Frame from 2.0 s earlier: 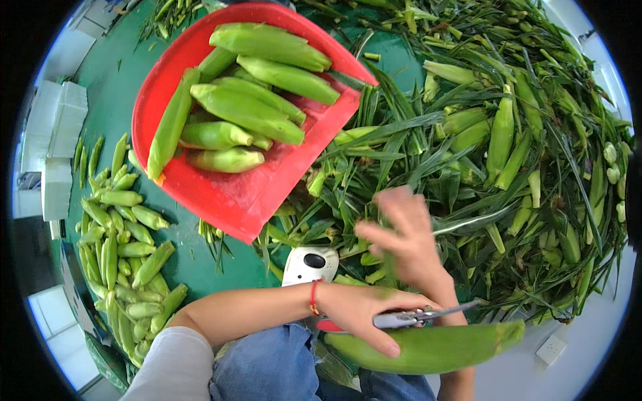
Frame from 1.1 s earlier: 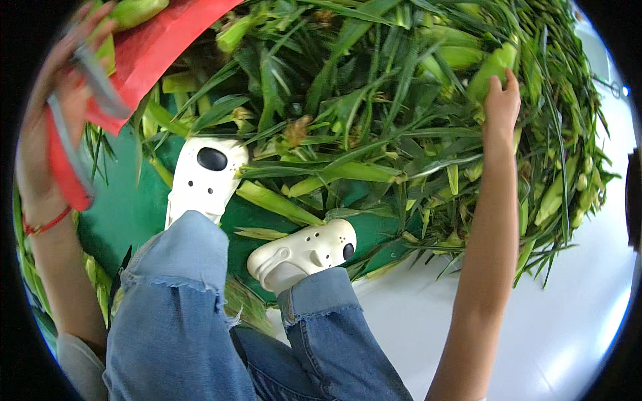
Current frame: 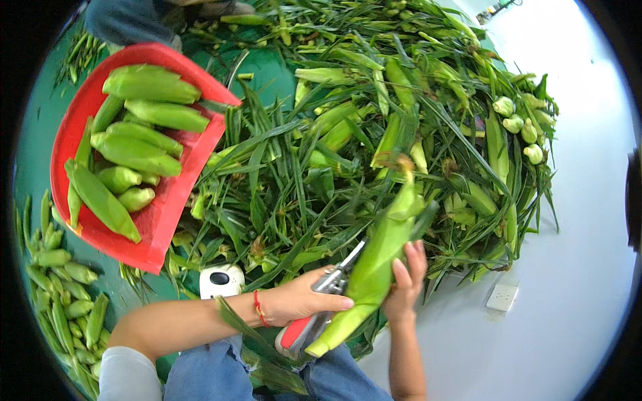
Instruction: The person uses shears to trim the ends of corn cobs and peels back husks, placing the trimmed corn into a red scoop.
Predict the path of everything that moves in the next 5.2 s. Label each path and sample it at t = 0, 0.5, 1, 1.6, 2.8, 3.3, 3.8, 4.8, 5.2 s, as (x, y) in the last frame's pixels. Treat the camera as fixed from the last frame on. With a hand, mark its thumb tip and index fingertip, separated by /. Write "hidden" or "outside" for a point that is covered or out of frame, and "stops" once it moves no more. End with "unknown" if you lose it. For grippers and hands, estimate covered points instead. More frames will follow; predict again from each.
red-handled pruning shears: (323, 293) (293, 288) (311, 294) (314, 280) (299, 287) (296, 292) (324, 270) (298, 266) (280, 255)
green corn cob: (376, 266) (416, 265) (400, 265) (402, 257) (389, 262) (406, 248) (380, 249) (361, 268) (372, 267)
left hand: (349, 301)/(352, 280) (311, 302)/(313, 272) (323, 305)/(326, 293) (329, 305)/(317, 269) (312, 300)/(320, 273) (300, 313)/(301, 276) (330, 278)/(340, 237) (298, 286)/(317, 247) (288, 273)/(287, 256)
right hand: (388, 267)/(391, 261) (404, 264)/(403, 259) (405, 268)/(395, 259) (374, 272)/(372, 251) (389, 267)/(376, 248) (403, 255)/(383, 242) (354, 272)/(370, 252) (351, 304)/(367, 280) (363, 300)/(375, 274)

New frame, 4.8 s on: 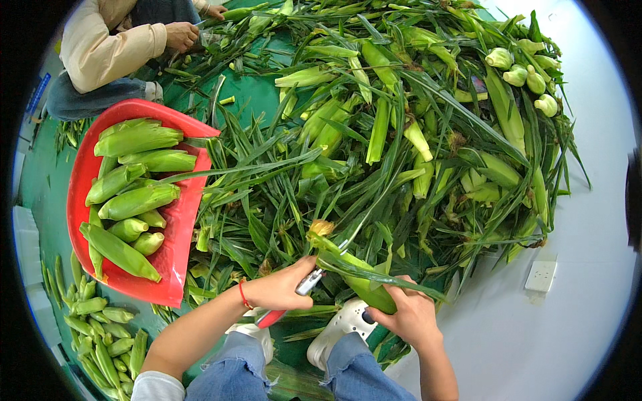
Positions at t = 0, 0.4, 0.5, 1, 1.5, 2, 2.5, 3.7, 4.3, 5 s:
red-handled pruning shears: (308, 282) (292, 273) (295, 281) (327, 299) (294, 224) (297, 238) (303, 244) (303, 238) (301, 240) (252, 298)
green corn cob: (363, 281) (374, 279) (390, 282) (385, 264) (389, 272) (346, 274) (337, 264) (355, 271) (347, 271) (384, 287)
left hand: (309, 302)/(327, 259) (302, 289)/(300, 271) (306, 297)/(306, 279) (331, 318)/(335, 270) (296, 245)/(298, 217) (318, 256)/(318, 228) (321, 259)/(322, 232) (331, 264)/(326, 221) (327, 268)/(328, 231) (250, 314)/(251, 287)
right hand: (370, 313)/(385, 285) (382, 308)/(393, 277) (396, 297)/(396, 268) (415, 264)/(368, 263) (412, 269)/(368, 269) (345, 308)/(361, 265) (333, 280)/(362, 269) (348, 267)/(353, 246) (366, 254)/(360, 242) (458, 241)/(445, 245)

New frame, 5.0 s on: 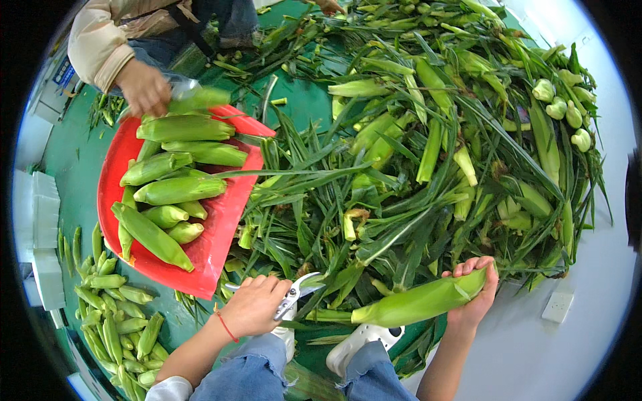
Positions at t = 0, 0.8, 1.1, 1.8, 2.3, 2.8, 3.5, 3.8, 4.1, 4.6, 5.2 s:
red-handled pruning shears: (287, 299) (287, 300) (189, 284) (294, 267) (336, 260) (356, 269) (339, 319) (335, 310) (333, 298) (304, 301) (350, 297)
green corn cob: (421, 301) (353, 307) (222, 241) (144, 204) stops
pale green corn cob: (463, 162) (463, 162) (463, 162) (463, 162) (454, 179) (395, 255) (444, 284) (436, 282) (444, 283) (442, 286) (405, 290)
left hand: (282, 314)/(288, 287) (301, 331)/(305, 291) (204, 300)/(206, 268) (293, 284)/(291, 257) (351, 277)/(347, 255) (368, 256)/(377, 247) (347, 332)/(359, 299) (346, 317)/(356, 299) (349, 315)/(344, 285) (308, 283)/(328, 280) (344, 310)/(359, 276)
right hand: (492, 264)/(481, 267) (436, 247)/(417, 252) (284, 178)/(288, 147) (355, 265)/(354, 256) (453, 201)/(445, 216) (369, 333)/(354, 351) (446, 288)/(454, 279) (435, 284)/(442, 274) (440, 283)/(444, 273) (459, 281)/(433, 260) (399, 317)/(422, 287)

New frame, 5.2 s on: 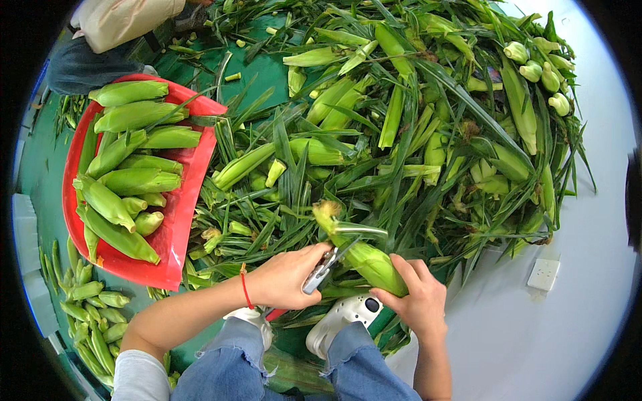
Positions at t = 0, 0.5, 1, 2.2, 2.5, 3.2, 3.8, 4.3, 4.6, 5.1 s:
red-handled pruning shears: (317, 275) (301, 233) (309, 237) (298, 293) (305, 270) (159, 259) (308, 263) (296, 264) (272, 269) (309, 275)
pale green corn cob: (371, 264) (351, 265) (345, 263) (410, 243) (365, 245) (100, 168) stops
green corn cob: (434, 154) (434, 154) (434, 154) (434, 154) (434, 154) (437, 155) (361, 215) (373, 237) (418, 238) (366, 255)
left hand: (313, 290)/(324, 251) (328, 245)/(323, 216) (325, 254)/(332, 226) (306, 295)/(318, 279) (322, 303)/(299, 248) (154, 250)/(160, 229) (332, 280)/(317, 245) (318, 290)/(314, 243) (293, 283)/(287, 243) (312, 301)/(318, 242)
right hand: (373, 293)/(394, 259) (349, 294)/(364, 255) (332, 281)/(357, 246) (435, 241)/(426, 218) (372, 242)/(365, 219) (436, 189)/(439, 183) (347, 287)/(342, 276) (381, 242)/(360, 226) (429, 237)/(417, 221) (371, 295)/(383, 252)

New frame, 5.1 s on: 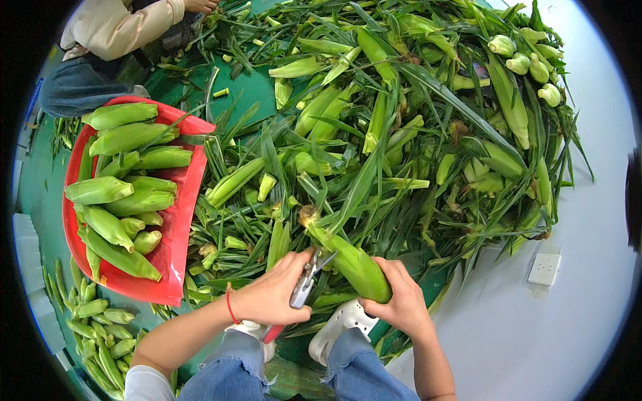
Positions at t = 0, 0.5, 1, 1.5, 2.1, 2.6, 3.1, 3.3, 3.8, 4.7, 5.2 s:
red-handled pruning shears: (303, 286) (285, 270) (279, 223) (286, 248) (300, 241) (267, 279) (117, 268) (193, 184) (160, 157) (276, 290) (256, 246)
green corn cob: (356, 266) (373, 276) (348, 282) (333, 280) (358, 270) (287, 271) (83, 213) stops
green corn cob: (310, 164) hidden hidden hidden hidden hidden hidden hidden hidden (296, 162) (358, 270)
left hand: (307, 311)/(310, 253) (294, 291)/(297, 258) (304, 240)/(298, 204) (304, 268)/(311, 235) (317, 264)/(324, 228) (288, 301)/(275, 256) (116, 253)/(118, 239) (185, 202)/(177, 176) (177, 145)/(177, 140) (273, 302)/(280, 274) (272, 244)/(281, 244)
right hand: (366, 302)/(376, 260) (382, 292)/(371, 258) (374, 286)/(340, 279) (342, 307)/(354, 266) (320, 295)/(332, 248) (316, 296)/(323, 241) (361, 219)/(365, 195) (341, 230)/(344, 208) (312, 250)/(318, 226) (311, 183)/(316, 162) (402, 263)/(406, 250)

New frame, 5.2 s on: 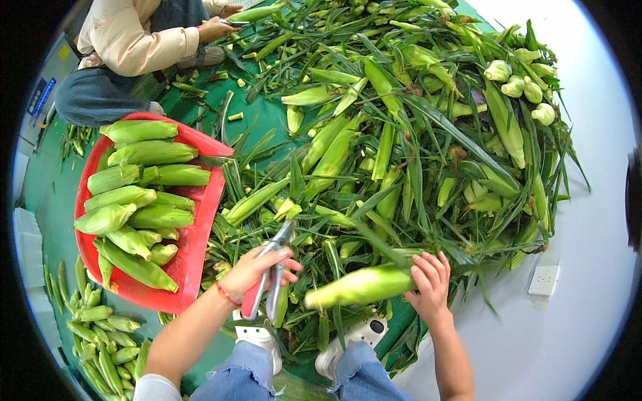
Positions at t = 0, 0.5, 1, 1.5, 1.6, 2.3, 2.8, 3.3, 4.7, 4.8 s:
red-handled pruning shears: (271, 263) (298, 289) (303, 321) (307, 314) (313, 289) (204, 252) (331, 274) (304, 289) (312, 267) (313, 267)
green corn cob: (366, 285) (347, 254) (419, 267) (410, 268) (397, 273) (395, 281) (359, 273) (349, 277) (344, 290) (345, 290)
left hand: (286, 262)/(294, 261) (318, 304)/(316, 283) (321, 331)/(327, 297) (325, 301)/(321, 288) (333, 288)/(325, 269) (248, 252)/(216, 217) (341, 288)/(337, 253) (305, 306)/(305, 284) (333, 288)/(333, 256) (332, 287)/(333, 256)
right hand: (405, 280)/(410, 267) (406, 283)/(414, 272) (431, 262)/(428, 255) (423, 265)/(408, 257) (415, 269)/(397, 259) (417, 272)/(382, 255) (365, 273)/(363, 260) (356, 307)/(373, 275) (343, 292)/(354, 281) (350, 290)/(358, 281)

